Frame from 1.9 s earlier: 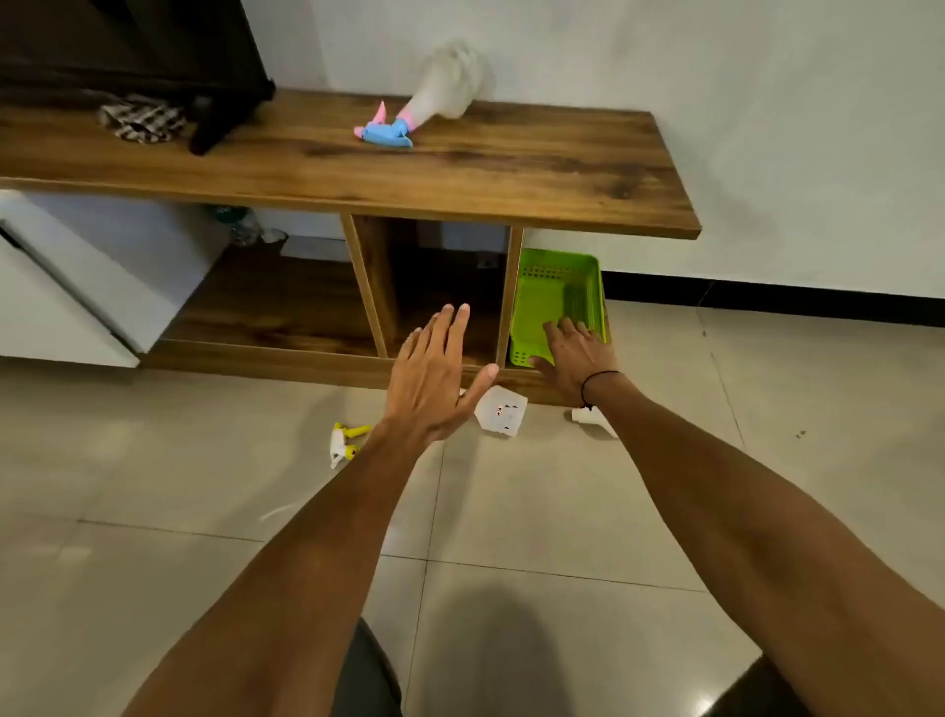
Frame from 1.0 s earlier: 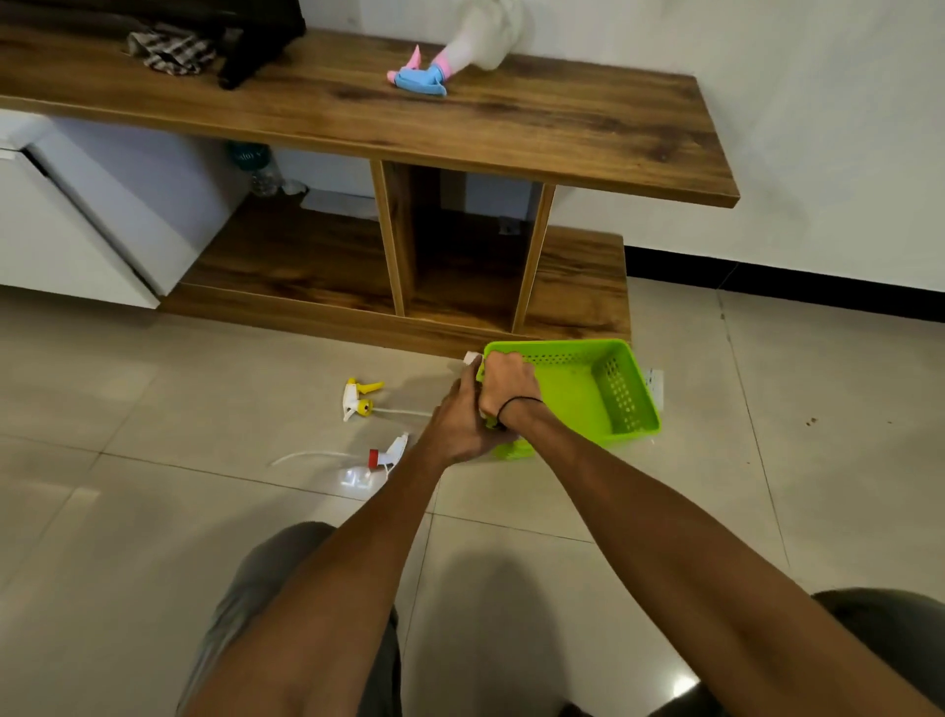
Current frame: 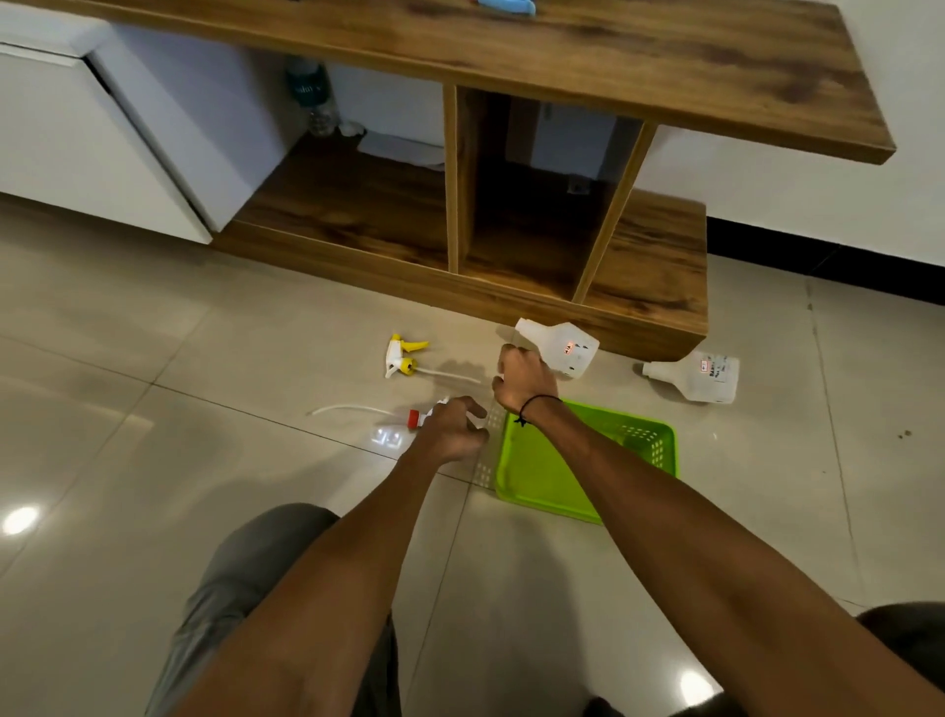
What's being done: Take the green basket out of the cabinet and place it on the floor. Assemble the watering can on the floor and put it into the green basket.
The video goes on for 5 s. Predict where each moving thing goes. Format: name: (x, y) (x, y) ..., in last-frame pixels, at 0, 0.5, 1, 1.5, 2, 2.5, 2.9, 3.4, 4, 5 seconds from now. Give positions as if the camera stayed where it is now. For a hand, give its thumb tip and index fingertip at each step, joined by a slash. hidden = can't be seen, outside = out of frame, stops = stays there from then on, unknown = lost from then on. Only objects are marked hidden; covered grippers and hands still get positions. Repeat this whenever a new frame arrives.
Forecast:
yellow and white spray head: (400, 355) (400, 355) (440, 364) (443, 360) (421, 353) (420, 346) (412, 348) (458, 338) (460, 332) (474, 329)
translucent white bottle: (561, 346) (561, 346) (561, 346) (552, 343) (536, 362) (582, 352) (589, 352) (556, 355) (546, 344) (556, 349)
left hand: (484, 435)/(482, 421) (454, 403)/(458, 408) (438, 359)/(434, 380) (456, 352)/(456, 359) (432, 345)/(436, 354) (431, 341)/(435, 349) (425, 342)/(428, 351) (469, 335)/(464, 342) (476, 325)/(472, 336) (500, 326)/(484, 334)
right hand: (500, 380)/(506, 369) (479, 365)/(474, 355) (512, 373)/(514, 375) (559, 369)/(558, 332) (555, 394)/(555, 337) (608, 377)/(600, 330) (614, 379)/(605, 331) (580, 380)/(569, 333) (568, 370)/(565, 320) (578, 343)/(581, 338)

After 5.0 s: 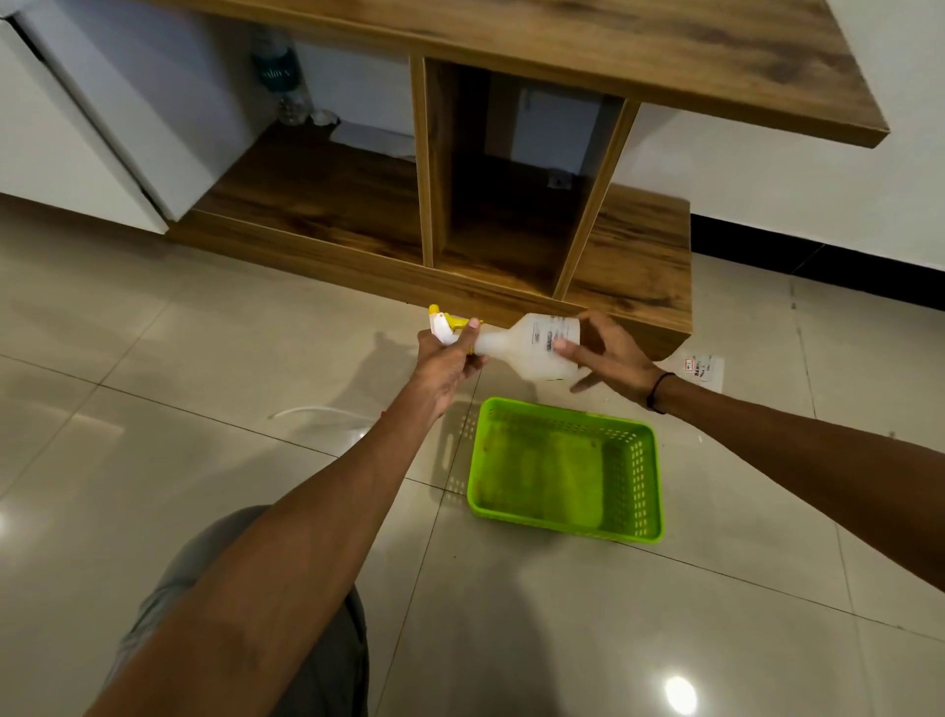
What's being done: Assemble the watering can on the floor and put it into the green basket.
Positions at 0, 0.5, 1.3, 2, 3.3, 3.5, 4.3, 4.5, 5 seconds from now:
yellow and white spray head: (449, 325) (450, 325) (460, 320) (509, 305) (523, 405) stops
translucent white bottle: (534, 346) (535, 357) (541, 366) (545, 387) (501, 435) stops
translucent white bottle: (698, 373) (698, 373) (698, 373) (698, 373) (698, 373) (698, 373) (673, 391) (657, 364) (545, 332)
left hand: (476, 322)/(460, 331) (475, 318)/(460, 330) (484, 326)/(465, 325) (530, 338)/(513, 316) (463, 390)/(499, 357) (478, 359)/(506, 334) (576, 356)/(590, 355) (551, 347)/(565, 347) (437, 347)/(450, 347)
right hand: (557, 339)/(561, 335) (552, 344)/(553, 343) (566, 328)/(546, 369) (537, 430)/(561, 381) (586, 397)/(575, 393) (615, 377)/(607, 369) (664, 436)/(667, 376) (639, 411)/(643, 352) (545, 374)/(537, 309)

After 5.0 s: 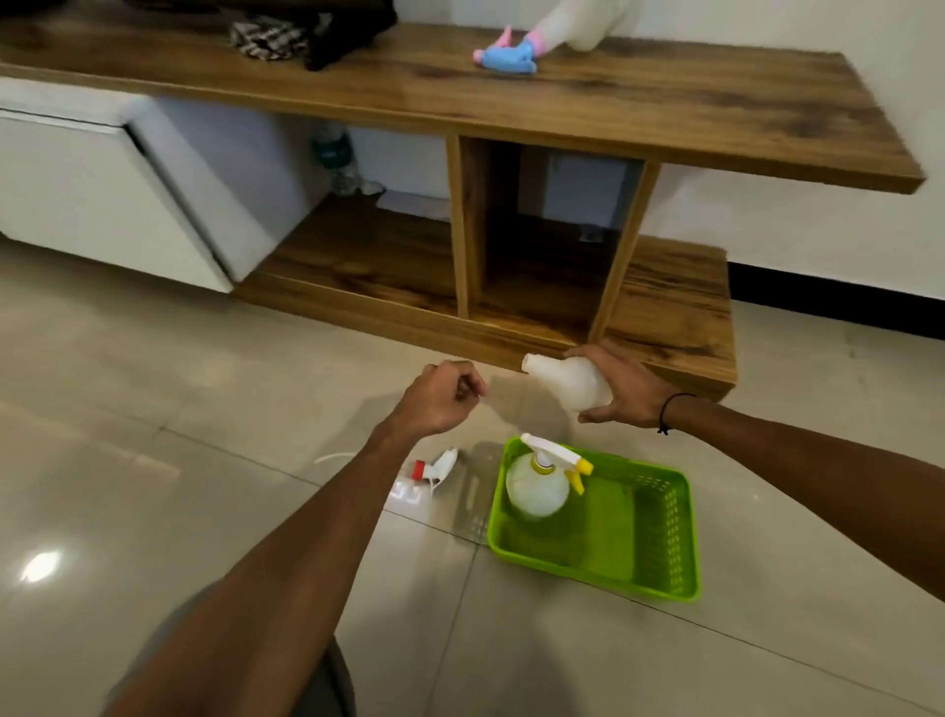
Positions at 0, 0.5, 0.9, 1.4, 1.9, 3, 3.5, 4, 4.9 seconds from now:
red and white spray head: (437, 469) (440, 463) (443, 416) (384, 308) (381, 303) (428, 325) (432, 319) (441, 302) (424, 308)
translucent white bottle: (573, 381) (507, 391) (524, 390) (543, 381) (562, 385) (510, 362) (514, 353) (530, 358) (512, 357)
left hand: (469, 396)/(482, 395) (424, 499)/(435, 454) (456, 438)/(444, 425) (413, 311)/(418, 312) (408, 303)/(409, 303) (458, 319)/(461, 325) (457, 319)/(459, 321) (461, 308)/(476, 305) (451, 310)/(472, 312)
right hand: (578, 424)/(569, 358) (523, 430)/(503, 368) (537, 428)/(521, 365) (551, 424)/(542, 355) (574, 422)/(560, 359) (511, 408)/(528, 339) (512, 394)/(526, 324) (550, 307)/(517, 359) (561, 319)/(524, 406)

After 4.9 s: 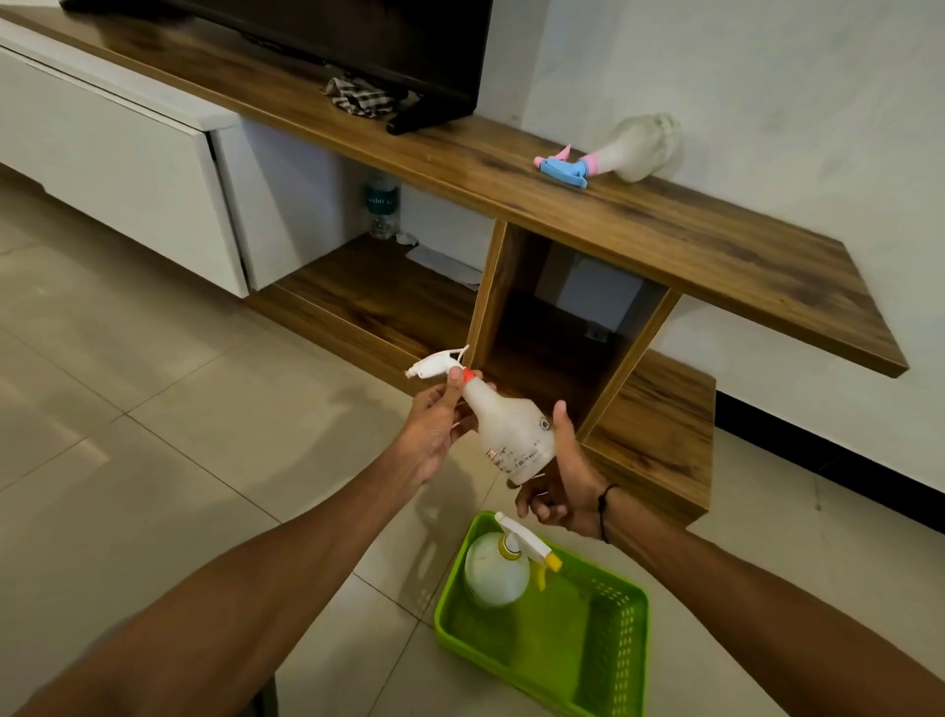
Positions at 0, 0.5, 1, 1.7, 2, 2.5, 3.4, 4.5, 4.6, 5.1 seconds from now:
red and white spray head: (440, 365) (460, 371) (478, 381) (517, 393) (583, 411) (620, 494) (588, 568) (590, 549) stops
translucent white bottle: (511, 433) (536, 435) (557, 444) (589, 458) (590, 498) (584, 550) (556, 597) (558, 585) stops
left hand: (461, 372)/(480, 379) (481, 375)/(500, 381) (502, 387)/(519, 391) (540, 401)/(556, 409) (594, 428)/(604, 436) (625, 518)/(638, 507) (570, 571)/(601, 567) (554, 485)/(567, 490) (576, 479)/(586, 484) (653, 264)/(675, 261)
right hand: (563, 407)/(508, 483) (572, 413)/(530, 477) (601, 425)/(545, 472) (576, 478)/(619, 443) (576, 533)/(604, 489) (565, 593)/(606, 503) (561, 626)/(596, 585) (630, 606)/(620, 577) (662, 587)/(646, 571) (736, 378)/(732, 380)

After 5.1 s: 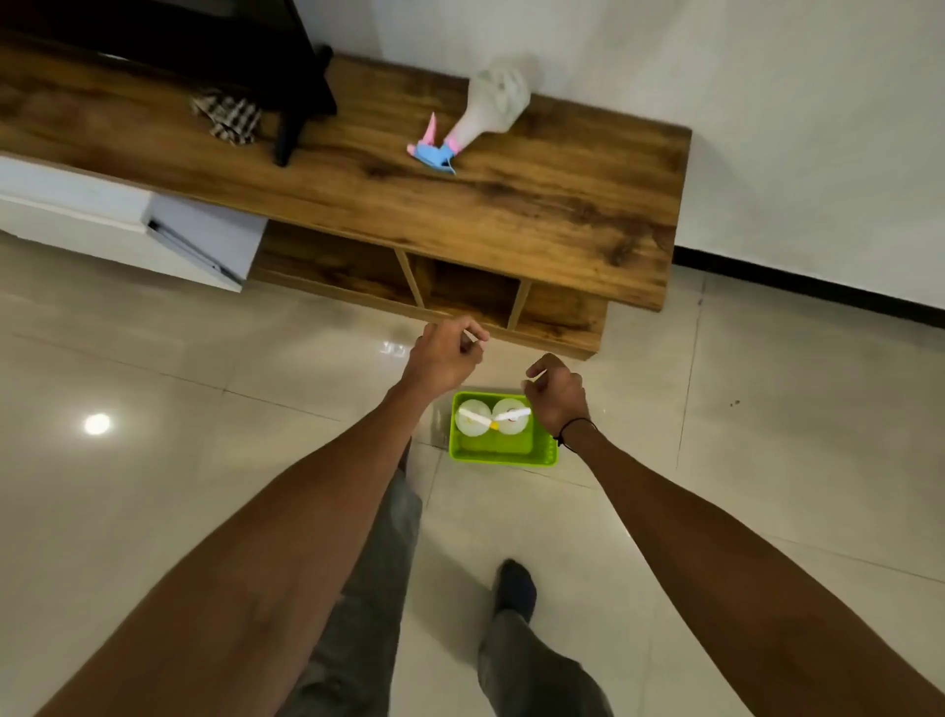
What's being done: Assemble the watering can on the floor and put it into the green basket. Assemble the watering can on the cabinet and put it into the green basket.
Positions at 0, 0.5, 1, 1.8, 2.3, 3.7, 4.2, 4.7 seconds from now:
spray bottle with blue and pink head: (483, 111) (483, 111) (483, 111) (505, 152) (547, 320) (536, 439) (534, 439) (274, 330)
left hand: (477, 345)/(487, 342) (434, 218)/(434, 218) (430, 145)/(425, 122) (477, 230)/(466, 177) (553, 417)/(542, 362) (546, 476)/(554, 453) (533, 472)/(529, 458) (447, 428)/(445, 432)
right hand: (529, 385)/(532, 380) (478, 238)/(487, 238) (460, 162)/(468, 164) (490, 197)/(505, 208) (558, 373)/(576, 376) (540, 440)/(556, 443) (532, 443)/(552, 450) (542, 424)/(567, 430)

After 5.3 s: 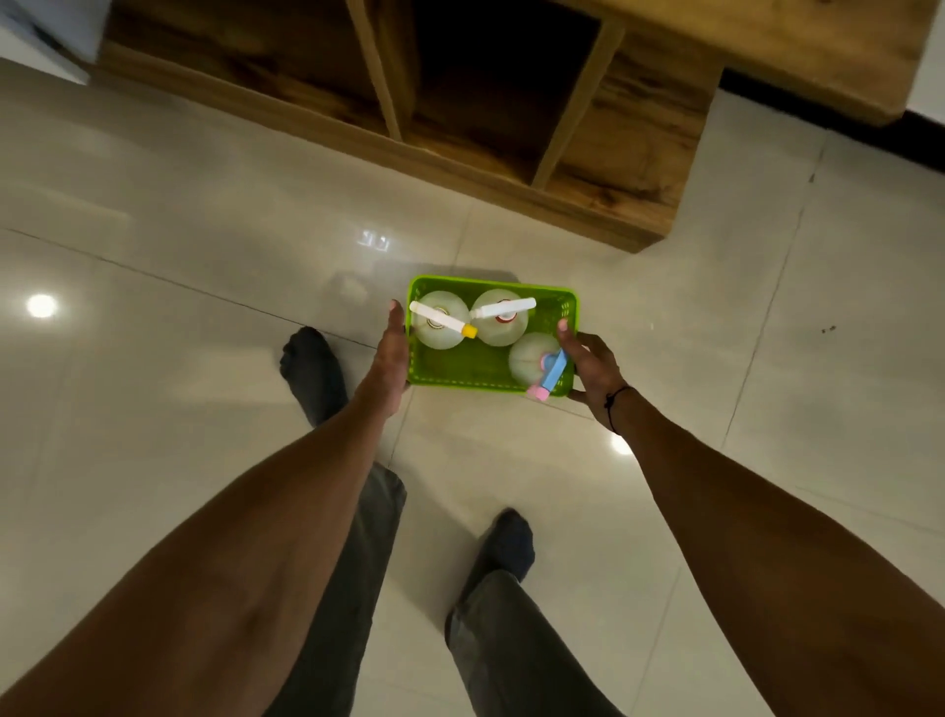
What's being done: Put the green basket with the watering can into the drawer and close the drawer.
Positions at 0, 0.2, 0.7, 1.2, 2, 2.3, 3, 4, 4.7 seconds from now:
green plastic basket: (492, 336) (439, 295) (149, 199) (5, 170) (99, 196) (110, 198) (92, 198) stops
white drawer: (33, 49) (33, 49) (33, 49) (33, 49) (33, 49) (33, 49) (33, 49) outside outside
left hand: (397, 301)/(426, 323) (322, 274)/(370, 294) (24, 225)/(82, 249) outside/(31, 266) (69, 282)/(121, 265) (76, 286)/(143, 272) outside outside outside
right hand: (558, 317)/(556, 341) (500, 262)/(512, 287) (184, 118)/(236, 147) outside/(34, 76) (73, 124)/(151, 140) (84, 136)/(166, 151) outside outside outside

